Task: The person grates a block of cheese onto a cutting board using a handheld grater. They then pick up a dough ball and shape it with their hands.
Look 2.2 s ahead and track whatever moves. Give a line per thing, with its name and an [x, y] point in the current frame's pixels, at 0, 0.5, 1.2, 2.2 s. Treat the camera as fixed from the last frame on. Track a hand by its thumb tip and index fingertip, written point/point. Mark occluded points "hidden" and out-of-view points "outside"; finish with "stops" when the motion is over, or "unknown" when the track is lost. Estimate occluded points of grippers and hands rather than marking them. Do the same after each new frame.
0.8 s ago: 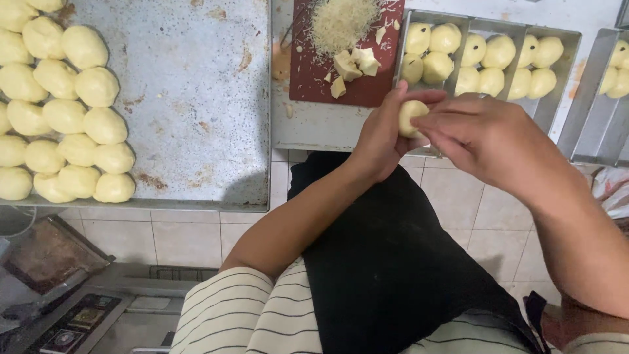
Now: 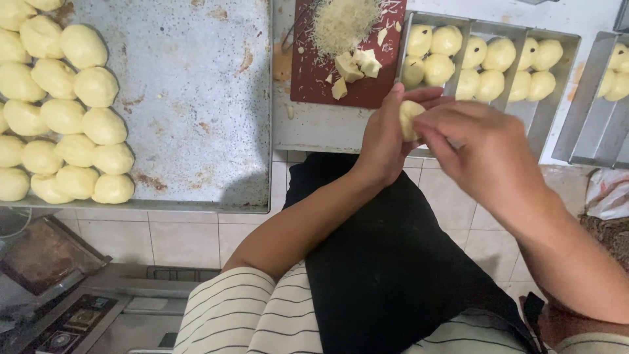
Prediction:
left hand: [399, 85]/[441, 94] [396, 81]/[440, 88] [410, 88]/[436, 104] [414, 95]/[430, 97]
right hand: [419, 128]/[414, 126] [419, 129]/[411, 117] [434, 124]/[440, 134] [416, 164]/[418, 93]

